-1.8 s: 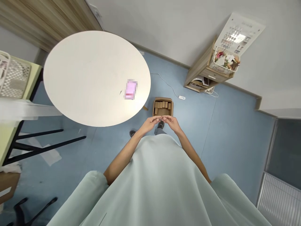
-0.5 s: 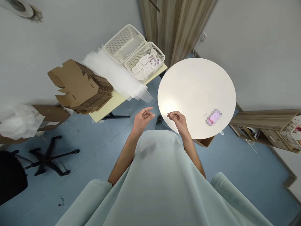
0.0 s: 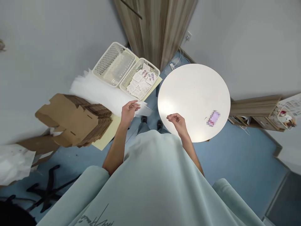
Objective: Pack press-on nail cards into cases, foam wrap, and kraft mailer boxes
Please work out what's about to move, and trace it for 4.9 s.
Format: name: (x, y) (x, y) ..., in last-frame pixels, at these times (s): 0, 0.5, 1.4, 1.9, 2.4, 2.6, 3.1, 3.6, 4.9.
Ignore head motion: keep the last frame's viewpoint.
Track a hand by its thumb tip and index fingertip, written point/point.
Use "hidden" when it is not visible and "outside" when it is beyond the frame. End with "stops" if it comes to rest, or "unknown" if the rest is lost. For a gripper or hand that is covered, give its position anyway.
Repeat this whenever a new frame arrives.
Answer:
press-on nail card: hidden hidden (169, 105) (186, 113) (187, 114) (187, 114) (184, 110) (182, 114) (182, 112)
left hand: (138, 105)/(138, 102) (140, 95)/(140, 95) (167, 106)/(163, 108) (181, 111)/(177, 112) (185, 116)/(179, 112) (187, 113)/(184, 117) (184, 118)/(179, 107) (178, 113)/(175, 109) (178, 112)/(175, 107)
right hand: (168, 117)/(170, 118) (160, 115)/(161, 118) (176, 105)/(174, 107) (194, 114)/(190, 114) (195, 114)/(190, 113) (194, 113)/(190, 112) (190, 109)/(187, 111) (192, 111)/(188, 114) (190, 111)/(187, 114)

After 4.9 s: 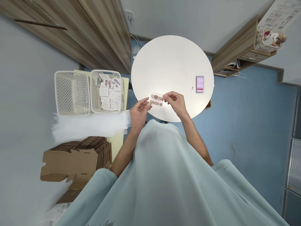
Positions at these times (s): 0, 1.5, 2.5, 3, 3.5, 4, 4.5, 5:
press-on nail card: (157, 100) (158, 101) (158, 98) (160, 101) (157, 111) (155, 107) hidden hidden
left hand: (152, 102)/(149, 99) (154, 104)/(150, 96) (160, 103)/(155, 94) (157, 102)/(154, 99) (155, 111)/(153, 110) (147, 110)/(147, 107) (114, 107)/(115, 104) (90, 110)/(79, 106)
right hand: (161, 94)/(163, 98) (163, 103)/(165, 103) (162, 106)/(162, 108) (164, 105)/(165, 107) (159, 112)/(161, 112) (158, 110)/(159, 109) (137, 104)/(138, 103) (113, 106)/(116, 103)

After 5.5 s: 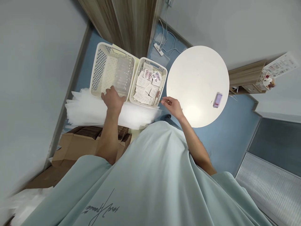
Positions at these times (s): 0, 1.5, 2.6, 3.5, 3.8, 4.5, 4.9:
clear hinged plastic case: hidden (209, 121) (209, 120) (210, 114) (206, 112) (192, 112) (178, 111)
left hand: (130, 95)/(115, 87) (213, 128)/(207, 112) (214, 122)/(207, 114) (216, 121)/(206, 105) (208, 116)/(199, 106) (192, 112)/(188, 107) (179, 112)/(175, 108)
right hand: (161, 102)/(161, 100) (209, 129)/(206, 116) (206, 126)/(208, 113) (216, 115)/(207, 109) (213, 110)/(207, 112) (200, 106)/(195, 108) (179, 111)/(179, 106)

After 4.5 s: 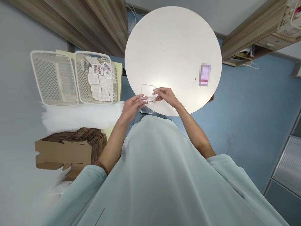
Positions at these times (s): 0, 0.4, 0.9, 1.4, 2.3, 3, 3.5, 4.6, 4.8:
press-on nail card: hidden (153, 99) (153, 100) (167, 93) (167, 102) (165, 104) (161, 109) (158, 101) (157, 101)
clear hinged plastic case: (148, 100) (130, 102) (127, 101) (147, 97) (168, 97) (166, 98) (162, 103) (158, 101) (157, 101)
left hand: (145, 100)/(144, 95) (127, 103)/(126, 99) (125, 101)/(124, 97) (144, 98)/(144, 94) (165, 97)/(165, 93) (163, 99)/(163, 94) (158, 103)/(159, 98) (153, 97)/(155, 91) (152, 97)/(151, 89)
right hand: (152, 89)/(155, 93) (154, 102)/(155, 95) (156, 101)/(156, 99) (168, 92)/(172, 92) (170, 103)/(169, 101) (167, 103)/(166, 100) (169, 85)/(168, 90) (162, 106)/(164, 105) (160, 106)/(164, 106)

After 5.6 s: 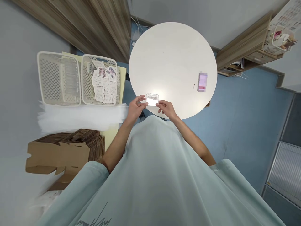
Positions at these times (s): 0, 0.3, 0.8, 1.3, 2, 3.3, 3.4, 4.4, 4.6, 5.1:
white foam wrap sheet: hidden hidden hidden hidden (107, 119) (101, 117) (110, 116) (179, 99) (178, 96) (172, 92)
left hand: (149, 103)/(145, 96) (145, 103)/(145, 99) (146, 105)/(146, 100) (139, 108)/(141, 104) (101, 121)/(93, 116) (93, 116)/(90, 99) (104, 114)/(110, 103) (187, 89)/(181, 92) (186, 89)/(178, 92) (168, 81)/(164, 85)
right hand: (154, 103)/(156, 104) (152, 103)/(153, 103) (153, 105)/(153, 104) (147, 103)/(146, 103) (102, 118)/(102, 119) (89, 115)/(100, 114) (101, 112)/(110, 112) (182, 94)/(173, 89) (180, 91)/(174, 90) (180, 88)/(180, 91)

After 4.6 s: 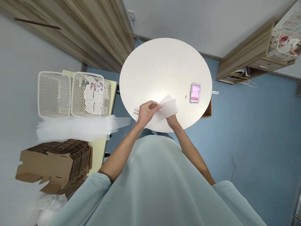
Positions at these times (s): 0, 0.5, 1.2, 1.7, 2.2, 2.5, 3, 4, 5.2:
press-on nail card: (136, 112) (136, 112) (136, 112) (136, 112) (136, 112) (136, 112) (140, 113) (154, 110) (156, 113)
clear hinged plastic case: (136, 112) (136, 112) (136, 112) (136, 112) (136, 112) (136, 112) (140, 113) (154, 110) (156, 113)
white foam wrap sheet: (161, 110) (158, 105) (157, 104) (156, 103) (156, 101) (156, 101) (158, 103) (162, 101) (160, 98)
left hand: (164, 104)/(160, 107) (152, 95)/(149, 98) (146, 102)/(145, 99) (146, 96)/(145, 94) (144, 104)/(144, 101) (143, 105)/(143, 102) (137, 118)/(142, 111) (151, 115)/(154, 105) (155, 116)/(154, 108)
right hand: (159, 107)/(158, 104) (164, 101)/(167, 104) (166, 95)/(171, 92) (166, 111)/(168, 109) (168, 107)/(170, 106) (168, 106)/(171, 105) (166, 116)/(170, 113) (173, 111)/(174, 109) (158, 117)/(158, 119)

